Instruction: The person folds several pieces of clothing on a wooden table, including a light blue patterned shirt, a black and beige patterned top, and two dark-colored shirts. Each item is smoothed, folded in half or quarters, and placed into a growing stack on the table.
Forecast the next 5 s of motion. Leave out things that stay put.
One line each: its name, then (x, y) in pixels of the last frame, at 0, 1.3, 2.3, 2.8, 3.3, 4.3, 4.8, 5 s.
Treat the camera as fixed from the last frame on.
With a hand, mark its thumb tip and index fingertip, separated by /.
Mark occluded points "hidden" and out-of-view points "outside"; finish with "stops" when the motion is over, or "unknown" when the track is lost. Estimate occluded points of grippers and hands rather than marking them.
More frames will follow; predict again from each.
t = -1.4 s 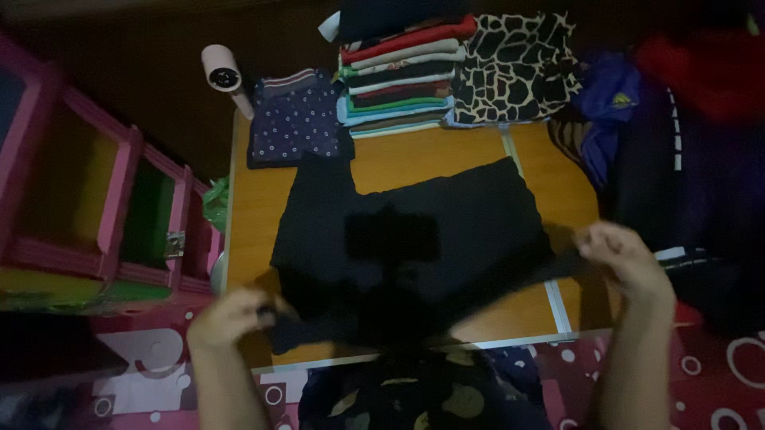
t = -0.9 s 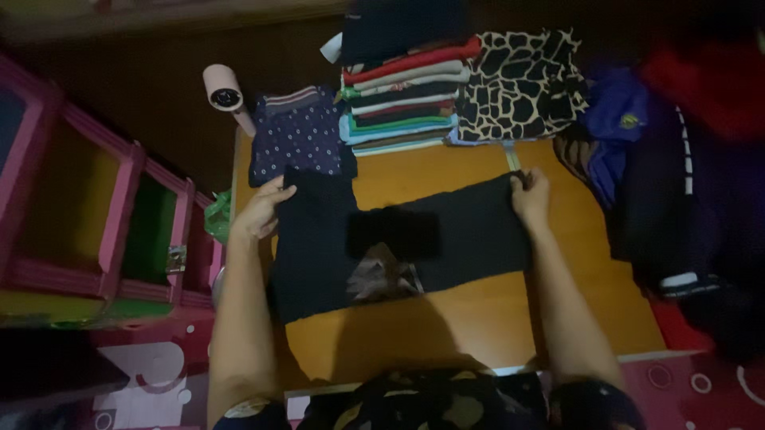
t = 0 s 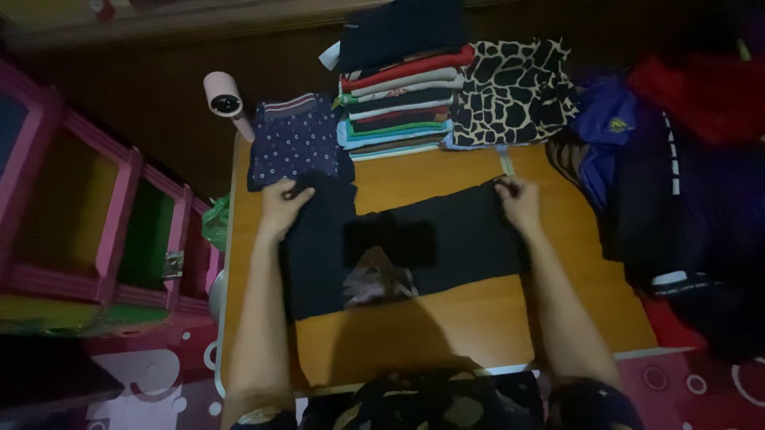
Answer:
black T-shirt with grey print: (404, 251) (404, 229) (409, 236) (406, 231) stops
left hand: (311, 190)/(300, 192) (287, 326)/(293, 300) (373, 235)/(361, 202) (333, 224)/(319, 199) stops
right hand: (501, 184)/(500, 181) (561, 239)/(562, 224) (386, 229)/(390, 202) (392, 217)/(410, 195) (464, 195)/(481, 168) (404, 202)/(430, 171) (461, 194)/(477, 171) (433, 198)/(453, 175)

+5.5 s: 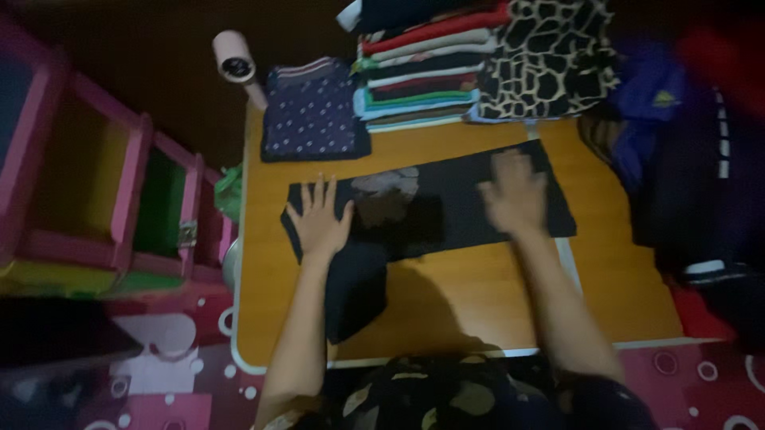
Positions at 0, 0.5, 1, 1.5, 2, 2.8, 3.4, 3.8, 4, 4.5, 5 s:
left hand: (350, 203)/(329, 176) (397, 226)/(382, 192) (358, 211)/(340, 182) (358, 212)/(328, 180) (348, 239)/(347, 207) (326, 217)/(311, 226) (340, 219)/(325, 205) (361, 241)/(340, 198) (376, 245)/(341, 198) (382, 213)/(355, 182) (387, 214)/(355, 179)
right hand: (479, 188)/(496, 157) (389, 205)/(393, 177) (506, 182)/(525, 155) (402, 218)/(410, 182) (397, 262)/(392, 232) (380, 223)/(388, 196) (366, 213)/(366, 187) (351, 228)/(363, 190) (386, 214)/(396, 182) (447, 190)/(463, 162) (385, 223)/(396, 189)

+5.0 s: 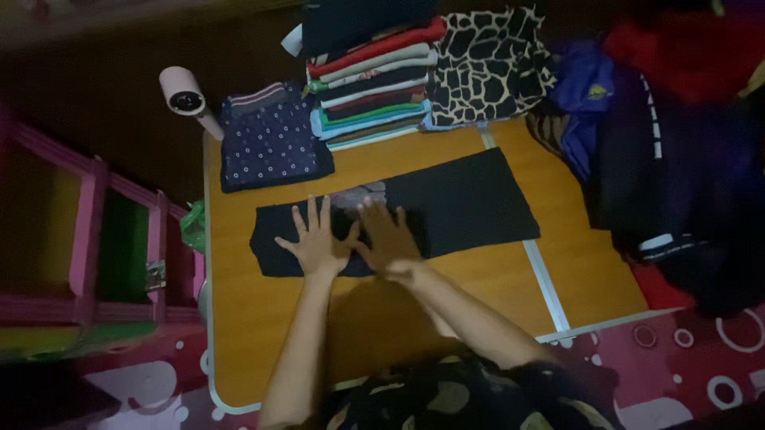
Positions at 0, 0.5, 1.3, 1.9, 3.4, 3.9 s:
black T-shirt with grey print: (392, 221) (392, 223) (394, 222) (405, 244) (412, 228) (407, 225)
left hand: (360, 229)/(325, 198) (362, 233)/(324, 198) (322, 268)/(301, 225) (319, 296)/(322, 290) (377, 274)/(367, 287) (372, 244)/(361, 250)
right hand: (359, 238)/(367, 203) (439, 202)/(465, 174) (449, 183)/(473, 150) (340, 320)/(331, 299) (396, 256)/(404, 218) (395, 241)/(399, 213)

